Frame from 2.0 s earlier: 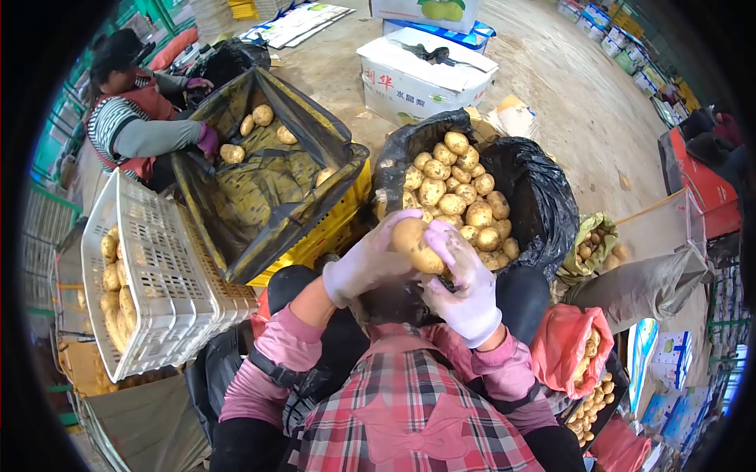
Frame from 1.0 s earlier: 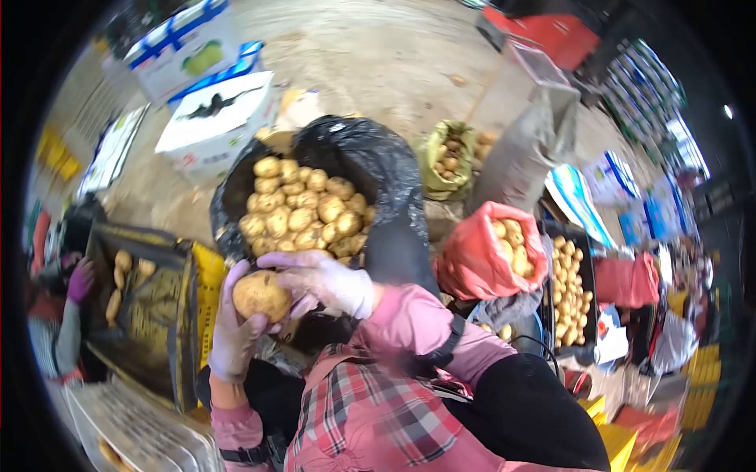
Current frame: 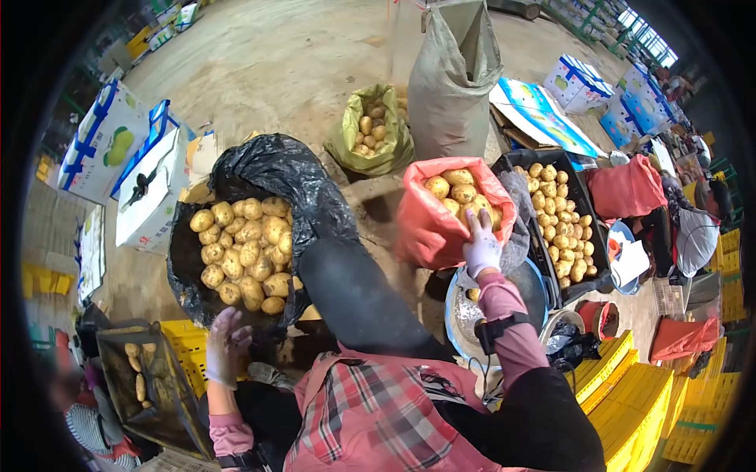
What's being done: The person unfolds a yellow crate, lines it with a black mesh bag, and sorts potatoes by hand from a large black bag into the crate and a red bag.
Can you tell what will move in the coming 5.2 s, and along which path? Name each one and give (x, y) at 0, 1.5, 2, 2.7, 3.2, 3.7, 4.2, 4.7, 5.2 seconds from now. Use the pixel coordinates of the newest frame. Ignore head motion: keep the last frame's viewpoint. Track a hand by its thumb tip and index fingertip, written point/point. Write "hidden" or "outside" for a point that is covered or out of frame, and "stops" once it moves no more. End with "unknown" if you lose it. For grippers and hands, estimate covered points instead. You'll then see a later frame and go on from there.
yellow potato with dark patches: hidden hidden (153, 333) (147, 337) (140, 348) (139, 356) (152, 361) (155, 363) (148, 349)
left hand: (218, 318)/(229, 309) (143, 338)/(147, 326) (149, 330)/(172, 307) (145, 339)/(146, 314) (142, 354)/(140, 320) (138, 360)/(139, 326) (139, 349)/(148, 326) (143, 349)/(152, 330) (146, 342)/(146, 325)
right hand: (469, 246)/(470, 217) (258, 286)/(248, 281) (166, 349)/(144, 294) (170, 341)/(149, 299) (159, 337)/(147, 307) (162, 345)/(147, 321) (165, 352)/(155, 324) (171, 353)/(160, 333) (167, 356)/(150, 317)

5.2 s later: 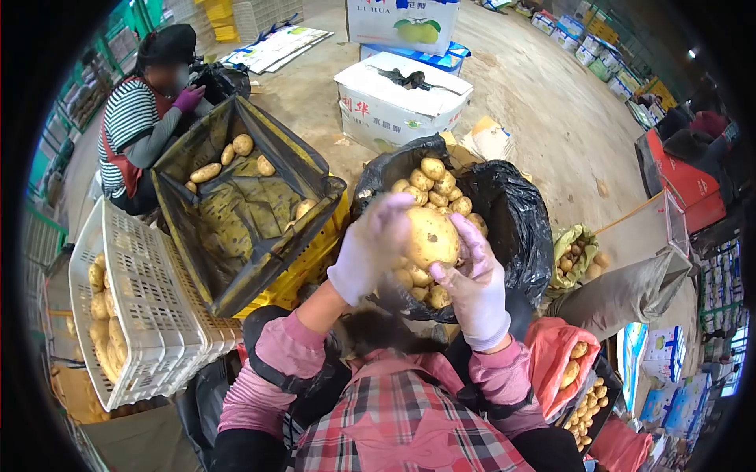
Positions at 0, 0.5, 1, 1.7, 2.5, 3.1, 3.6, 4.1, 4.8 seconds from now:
yellow potato with dark patches: (429, 240) (274, 184) (257, 239) (255, 249) (252, 260) stops
large oblong potato: hidden hidden hidden hidden hidden hidden (427, 216) (421, 241) (435, 285)
left hand: (411, 221)/(413, 205) (281, 196)/(286, 157) (272, 229)/(263, 237) (309, 219)/(314, 201) (271, 198)/(269, 190) (386, 226)/(385, 216) (419, 238)/(401, 194) (407, 253)/(407, 221) (428, 278)/(438, 265)
right hand: (433, 266)/(449, 219) (420, 282)/(417, 268) (399, 298)/(406, 282) (398, 295)/(406, 281) (410, 233)/(418, 230) (392, 254)/(403, 245) (439, 215)/(437, 194) (425, 250)/(440, 216) (467, 270)/(460, 257)

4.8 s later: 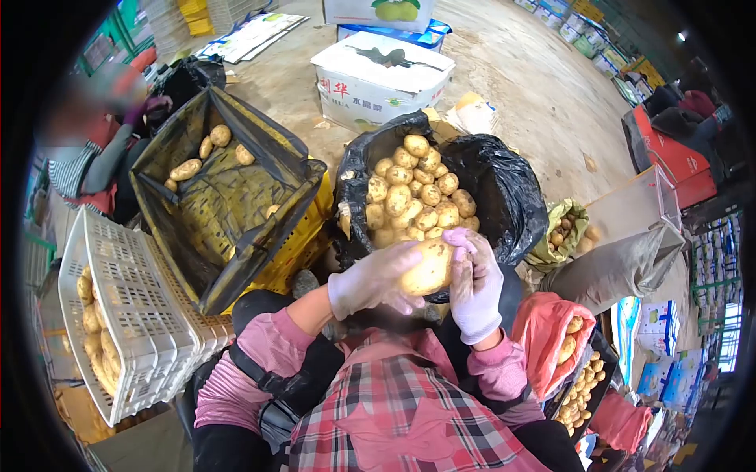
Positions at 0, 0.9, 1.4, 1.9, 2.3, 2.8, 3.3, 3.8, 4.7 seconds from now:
large oblong potato: (425, 267) (445, 256) (442, 249) (594, 319) (589, 358) (610, 355) hidden hidden hidden
left hand: (418, 260)/(427, 245) (424, 247)/(431, 234) (414, 244)/(412, 216) (440, 241)/(435, 227) (436, 239)/(434, 229) (487, 269)/(479, 254) (441, 204)/(427, 187) (378, 181)/(375, 176) (456, 210)/(410, 151)
right hand: (459, 249)/(451, 235) (454, 292)/(473, 235) (456, 271)/(469, 229) (594, 324)/(594, 312) (587, 359)/(592, 362) (703, 258)/(709, 253) (564, 248)/(559, 233) (394, 199)/(403, 196) (460, 212)/(437, 173)

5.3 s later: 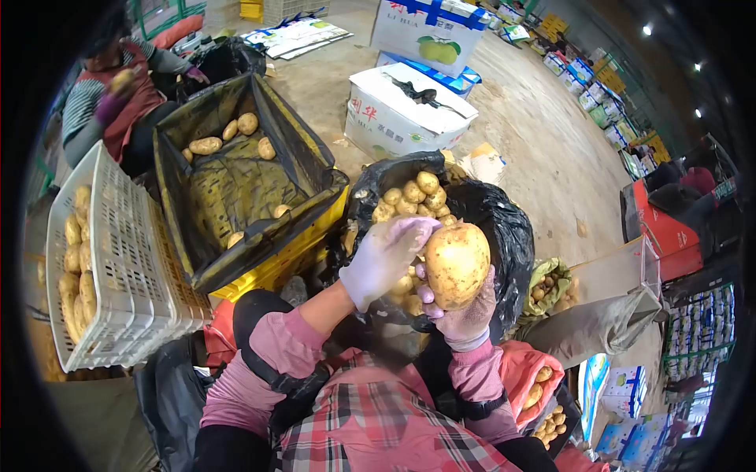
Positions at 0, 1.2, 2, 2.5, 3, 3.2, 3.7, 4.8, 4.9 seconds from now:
large plump yellow potato: (457, 264) (417, 259) (360, 251) (414, 252) (460, 272) (424, 264) (211, 208) (222, 235) (222, 235)
mud-spotted oval potato: hidden hidden hidden hidden hidden hidden hidden (414, 242) (411, 224)
left hand: (428, 231)/(437, 224) (391, 227)/(410, 222) (323, 225)/(341, 217) (390, 230)/(398, 220) (455, 269)/(452, 255) (414, 239)/(407, 218) (218, 211)/(209, 201) (378, 236)/(379, 228) (379, 235)/(375, 223)
right hand: (496, 264)/(443, 243) (442, 290)/(451, 227) (388, 264)/(389, 236) (412, 278)/(433, 233) (470, 284)/(470, 264) (469, 277)/(461, 260) (464, 282)/(460, 274) (408, 250)/(410, 235) (409, 239)/(403, 218)

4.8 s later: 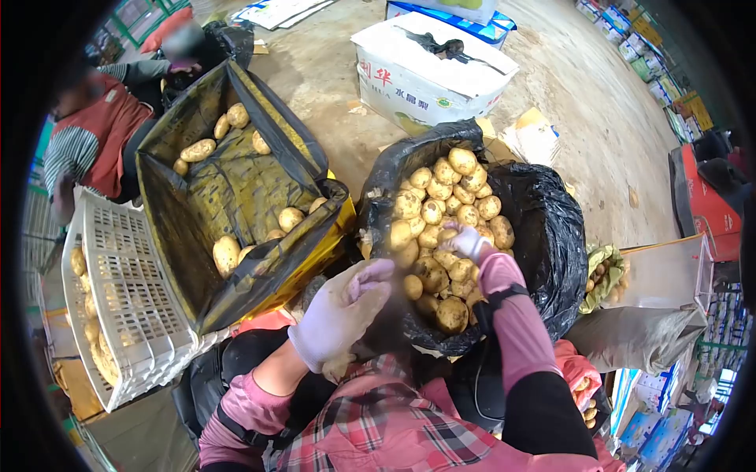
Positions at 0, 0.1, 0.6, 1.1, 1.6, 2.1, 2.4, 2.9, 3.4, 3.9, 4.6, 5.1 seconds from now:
mud-spotted oval potato: (448, 237) (440, 230) (395, 304) (392, 323) (387, 312) (394, 324) (486, 353) (578, 414) hidden hidden hidden hidden
red sack of potatoes: (576, 372) (576, 372) (576, 372) (576, 372) (576, 372) (576, 372) (576, 372) (576, 372) (554, 390) (571, 415) (574, 410) (568, 395)
left hand: (383, 291)/(388, 268) (383, 293)/(382, 262) (383, 333)/(374, 255) (381, 359)/(379, 274) (386, 349)/(374, 267) (352, 323)/(380, 276) (405, 305)/(417, 274) (521, 351)/(513, 323) (574, 400)/(564, 390) (558, 400)/(553, 395) (584, 422)/(592, 391) (456, 249)/(443, 232)
right hand: (441, 249)/(443, 227) (438, 252)/(430, 220) (399, 336)/(420, 261) (410, 328)/(405, 275) (409, 341)/(407, 287) (389, 358)/(443, 290) (488, 373)/(509, 318) (572, 412)/(584, 409) (561, 419)/(560, 416) (582, 446)/(585, 443) (591, 426)/(601, 423) (495, 246)/(496, 232)

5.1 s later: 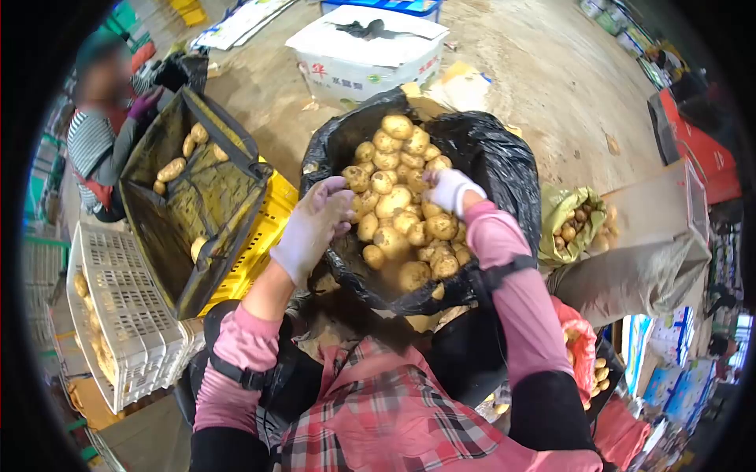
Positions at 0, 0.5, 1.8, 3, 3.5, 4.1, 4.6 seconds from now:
speckled yellow potato: hidden hidden hidden (252, 231) (264, 241) (272, 252) (279, 259)
left hand: (347, 189)/(347, 181) (311, 236)/(324, 222) unknown
right hand: (432, 196)/(434, 184) (419, 229)/(421, 210) unknown

